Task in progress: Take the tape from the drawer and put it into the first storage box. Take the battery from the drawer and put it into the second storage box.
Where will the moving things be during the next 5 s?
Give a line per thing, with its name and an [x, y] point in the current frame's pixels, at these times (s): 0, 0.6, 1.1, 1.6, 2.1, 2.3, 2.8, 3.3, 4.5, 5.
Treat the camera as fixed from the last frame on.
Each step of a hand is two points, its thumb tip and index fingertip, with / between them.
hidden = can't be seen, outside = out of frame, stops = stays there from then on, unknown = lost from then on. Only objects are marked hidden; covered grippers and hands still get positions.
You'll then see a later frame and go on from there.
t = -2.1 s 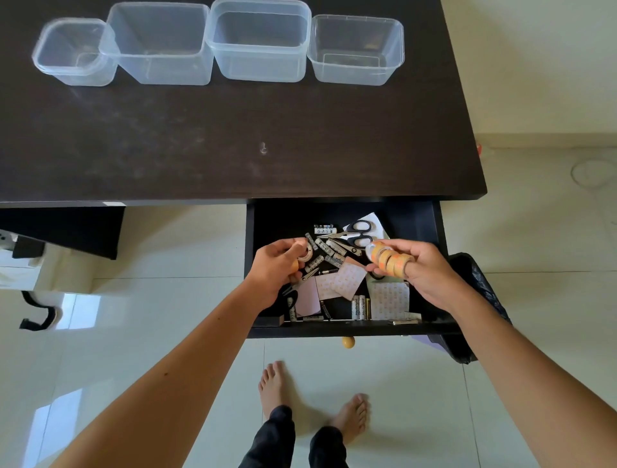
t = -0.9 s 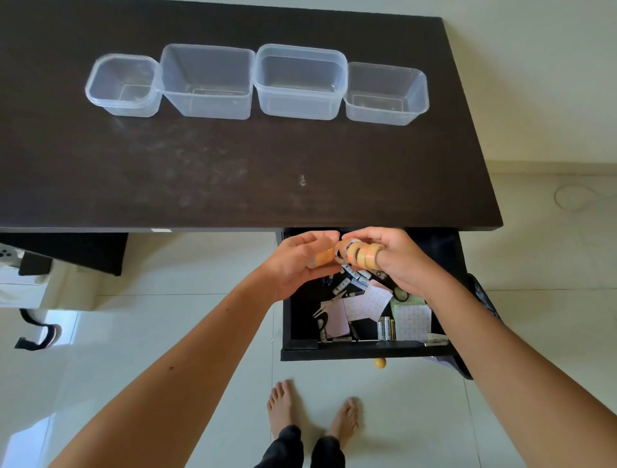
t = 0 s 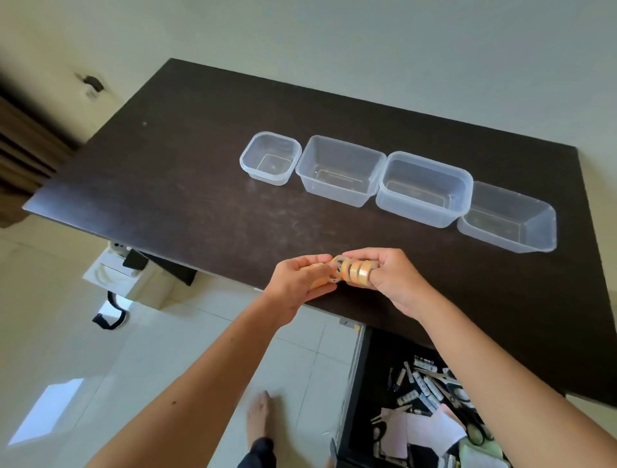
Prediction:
small bunch of orange tape rolls: [323, 277] [260, 185] [265, 162] [266, 157] [268, 165] [268, 165] [268, 165] [268, 165] [268, 165] hidden
stack of orange tape rolls: [356, 271] [288, 177] [287, 158] [287, 157] [283, 155] [281, 156] [281, 162] stops
left hand: [334, 267]/[332, 265] [262, 164]/[263, 169] [261, 136]/[265, 147] [257, 126]/[259, 132] [261, 138]/[262, 138] [266, 143]/[265, 140] [262, 143]/[262, 142] [256, 138]/[257, 139] [413, 386]/[411, 376] [406, 381]/[405, 375]
right hand: [353, 275]/[342, 256] [271, 164]/[276, 158] [274, 149]/[281, 144] [282, 149]/[284, 139] [277, 147]/[283, 144] [275, 147]/[280, 143] [281, 144]/[281, 138] [282, 146]/[283, 139] [463, 416]/[460, 398] [427, 397]/[427, 382]

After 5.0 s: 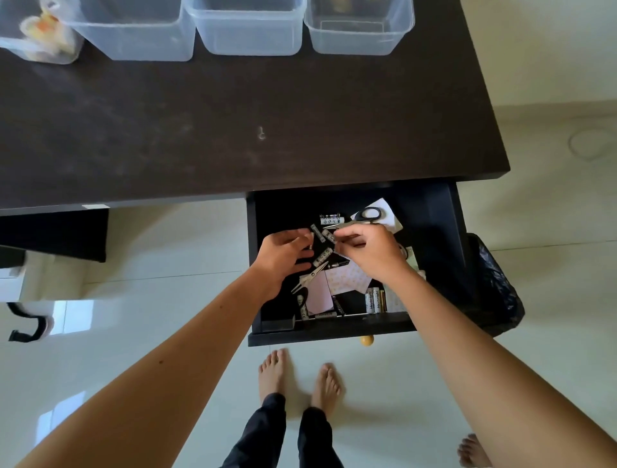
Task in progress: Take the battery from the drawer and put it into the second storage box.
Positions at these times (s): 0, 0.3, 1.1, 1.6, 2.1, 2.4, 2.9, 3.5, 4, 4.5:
handful of batteries: [331, 238] [333, 239] [340, 240] [348, 243] [354, 242] [358, 239] [352, 239] [357, 244] [370, 238] [368, 238]
handful of mixed batteries: hidden hidden hidden hidden [321, 239] [314, 235] [310, 238] [311, 243] [313, 246] [306, 244]
left hand: [309, 239]/[310, 236] [303, 233]/[308, 234] [303, 236]/[307, 237] [305, 248]/[302, 237] [326, 243]/[313, 240] [315, 239]/[310, 238] [314, 244]/[305, 234] [324, 249]/[313, 238] [325, 246]/[318, 243] [313, 246]/[321, 240]
right hand: [336, 246]/[334, 233] [334, 248]/[334, 236] [342, 248]/[331, 235] [344, 255]/[339, 246] [340, 253]/[342, 248] [340, 242]/[342, 242] [344, 242]/[340, 238] [342, 249]/[344, 243] [347, 243]/[345, 238] [357, 246]/[343, 240]

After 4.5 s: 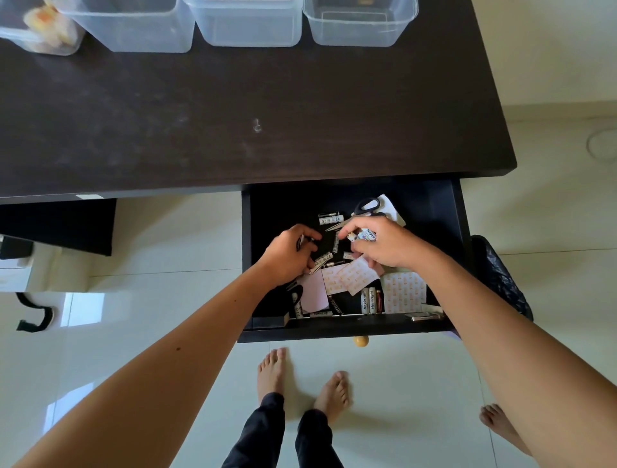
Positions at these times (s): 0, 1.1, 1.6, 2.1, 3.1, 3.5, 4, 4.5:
handful of batteries: [362, 234] [361, 227] [351, 208] [342, 216] [387, 226] [388, 230] [376, 241] [372, 241]
handful of mixed batteries: [303, 241] [315, 252] [304, 239] [302, 238] [344, 243] [333, 241] [319, 240] [321, 250]
left hand: [310, 243]/[318, 237] [330, 255]/[321, 251] [321, 233]/[316, 236] [311, 228]/[311, 228] [363, 248]/[352, 245] [352, 244]/[346, 243] [331, 243]/[335, 235] [336, 263]/[333, 254]
right hand: [355, 244]/[339, 238] [348, 229]/[342, 225] [338, 222]/[337, 218] [333, 231]/[331, 218] [373, 234]/[371, 220] [376, 238]/[365, 223] [365, 247]/[353, 236] [359, 247]/[352, 235]

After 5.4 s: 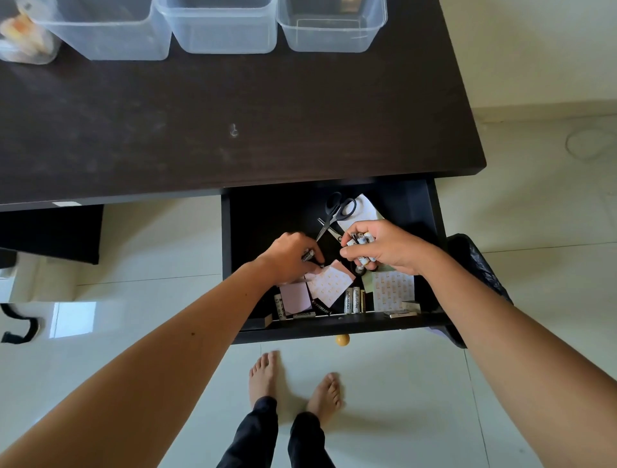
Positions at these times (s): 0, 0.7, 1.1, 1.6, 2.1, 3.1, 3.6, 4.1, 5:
handful of batteries: [362, 247] [354, 246] [358, 235] [364, 282] [358, 284] [365, 267] [362, 290] [363, 294] [360, 264]
handful of mixed batteries: [308, 255] [310, 278] [296, 279] [292, 285] [291, 278] [289, 272] [287, 278] [287, 283] [306, 294]
left hand: [317, 270]/[321, 261] [333, 275]/[339, 270] [320, 275]/[320, 276] [314, 270]/[316, 270] [309, 261]/[304, 265] [305, 256]/[309, 254] [312, 273]/[307, 271] [313, 279]/[310, 278] [317, 313]/[325, 304]
right hand: [343, 255]/[342, 248] [335, 250]/[334, 242] [338, 235]/[337, 229] [354, 302]/[343, 302] [356, 301]/[340, 295] [357, 291]/[352, 279] [369, 307]/[351, 295] [370, 300]/[354, 292] [353, 282]/[344, 271]

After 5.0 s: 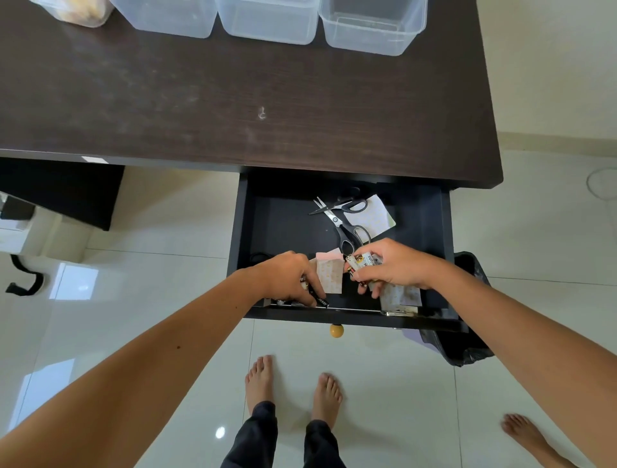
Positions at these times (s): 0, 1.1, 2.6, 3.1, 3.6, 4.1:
handful of batteries: [363, 262] [365, 273] [329, 282] [341, 278] [294, 262] [281, 266]
handful of mixed batteries: [307, 283] [289, 262] [271, 261] [285, 265] [239, 266] [233, 263]
left hand: [315, 303]/[324, 296] [314, 261]/[316, 254] [305, 252]/[297, 260] [306, 285]/[291, 287] [259, 242]/[268, 250] [247, 237]/[261, 242]
right hand: [355, 277]/[347, 266] [348, 288]/[341, 277] [322, 300]/[313, 293] [330, 293]/[322, 285] [284, 284]/[282, 269] [279, 279]/[265, 268]

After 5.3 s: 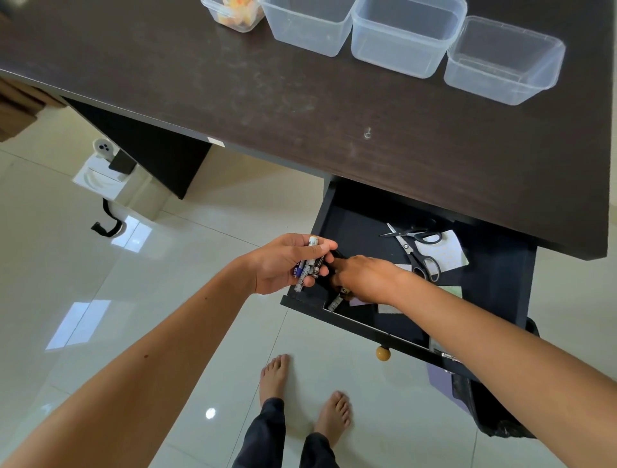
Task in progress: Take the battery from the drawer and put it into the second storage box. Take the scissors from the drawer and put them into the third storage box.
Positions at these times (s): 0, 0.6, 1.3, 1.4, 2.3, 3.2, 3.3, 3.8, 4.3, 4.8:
handful of batteries: [342, 292] [369, 282] [389, 240] [386, 227] [333, 7] [315, 23] [315, 29] stops
handful of mixed batteries: [308, 264] [313, 263] [314, 232] [307, 217] [271, 24] [293, 9] [299, 22] stops
left hand: [331, 247]/[336, 256] [335, 247]/[343, 255] [337, 214]/[343, 223] [329, 195]/[334, 204] outside outside outside outside [339, 11]/[348, 21] [382, 215]/[383, 218]
right hand: [349, 291]/[339, 284] [354, 295]/[359, 288] [368, 247]/[363, 241] [363, 232]/[359, 226] outside outside outside outside [380, 36]/[383, 23] [420, 238]/[418, 227]

